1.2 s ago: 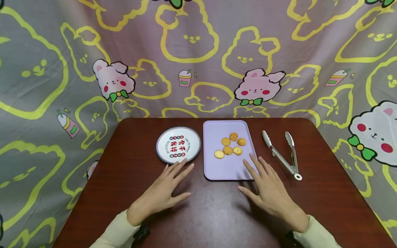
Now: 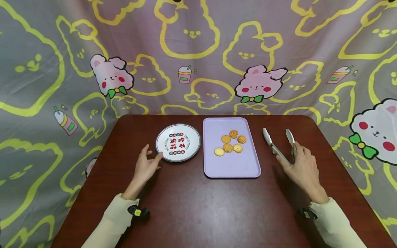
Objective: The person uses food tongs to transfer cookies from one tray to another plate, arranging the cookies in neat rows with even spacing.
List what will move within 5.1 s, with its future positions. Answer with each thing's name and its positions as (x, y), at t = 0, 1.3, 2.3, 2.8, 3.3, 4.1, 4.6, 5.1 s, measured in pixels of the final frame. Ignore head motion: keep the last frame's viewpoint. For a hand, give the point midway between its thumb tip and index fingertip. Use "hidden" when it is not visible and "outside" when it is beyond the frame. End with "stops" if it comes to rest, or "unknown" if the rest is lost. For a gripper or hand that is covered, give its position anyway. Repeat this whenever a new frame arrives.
metal food tongs: (282, 147) (281, 145) (277, 145) (274, 140) (266, 143) (258, 144) stops
right hand: (287, 151) (283, 150) (283, 149) (282, 145) (273, 147) (267, 147) stops

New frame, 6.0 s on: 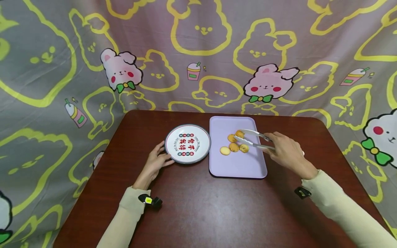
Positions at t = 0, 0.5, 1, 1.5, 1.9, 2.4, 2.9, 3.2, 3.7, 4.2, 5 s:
metal food tongs: (257, 141) (242, 138) (224, 138) (214, 137) (207, 136) (199, 136) (193, 138) (192, 138) (193, 138) (194, 137) (214, 130)
golden ridged cookie: (239, 134) (224, 132) (207, 134) (197, 133) (191, 134) (183, 135) (178, 137) stops
right hand: (264, 143) (248, 141) (230, 141) (219, 140) (213, 138) (204, 138) (198, 139) (197, 139) (197, 140) (199, 139) (219, 133)

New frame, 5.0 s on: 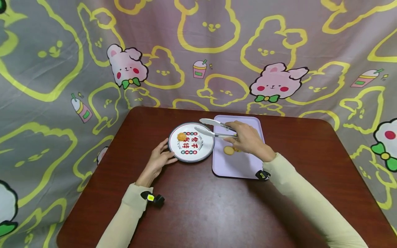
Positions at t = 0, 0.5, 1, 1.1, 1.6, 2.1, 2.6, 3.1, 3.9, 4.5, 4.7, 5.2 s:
metal food tongs: (218, 130) (234, 129) (245, 130) (247, 131) (256, 133) (259, 135) (261, 137) (263, 138) (263, 139) (262, 136) (260, 135) (253, 136)
brown patterned cookie: (245, 132) (245, 132) (245, 132) (245, 132) (245, 132) (245, 132) (245, 132) (245, 132) (246, 132) (245, 130) (243, 129) (236, 130)
right hand: (224, 133) (241, 131) (252, 134) (254, 134) (262, 136) (267, 138) (270, 140) (271, 142) (272, 142) (271, 140) (270, 139) (262, 139)

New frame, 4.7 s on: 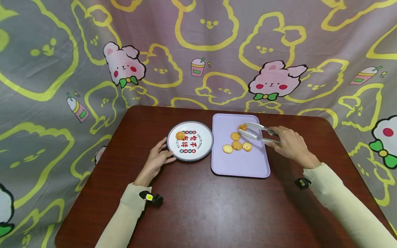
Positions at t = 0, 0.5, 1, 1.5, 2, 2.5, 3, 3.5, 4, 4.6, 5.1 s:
metal food tongs: (259, 134) (252, 134) (240, 134) (223, 135) (214, 136) (209, 136) (207, 135) (207, 135) (211, 134) (225, 135) (238, 136)
brown patterned cookie: (242, 127) (235, 128) (223, 128) (206, 131) (198, 133) (192, 134) stops
right hand: (269, 137) (260, 137) (248, 137) (231, 138) (222, 139) (216, 137) (213, 136) (213, 136) (218, 136) (231, 138) (242, 139)

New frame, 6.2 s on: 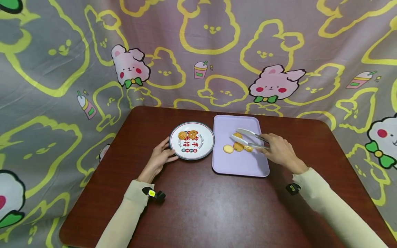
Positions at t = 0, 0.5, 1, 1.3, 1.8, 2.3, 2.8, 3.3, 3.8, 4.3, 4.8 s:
metal food tongs: (252, 141) (256, 141) (258, 142) (258, 142) (258, 142) (256, 141) (247, 139) (236, 139) (228, 138) (222, 137) (219, 136)
golden round cookie: (238, 136) (239, 136) (241, 136) (241, 136) (241, 135) (239, 134) (230, 133) (219, 133) (211, 133) (205, 133) (203, 133)
right hand: (260, 143) (263, 145) (266, 145) (266, 145) (266, 145) (264, 144) (255, 142) (243, 142) (234, 141) (227, 139) (223, 139)

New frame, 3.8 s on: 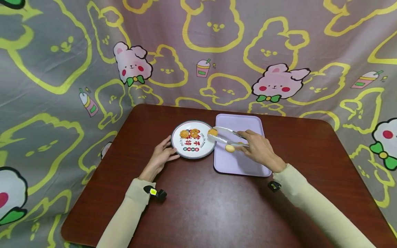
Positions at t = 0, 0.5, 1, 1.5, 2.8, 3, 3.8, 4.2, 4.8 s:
metal food tongs: (230, 138) (224, 136) (221, 136) (220, 136) (239, 141) (242, 143) (245, 151) (245, 152) (248, 154)
golden round cookie: (213, 132) (207, 132) stops
right hand: (236, 141) (229, 138) (226, 138) (225, 138) (243, 144) (247, 147) (252, 155) (253, 156) (256, 158)

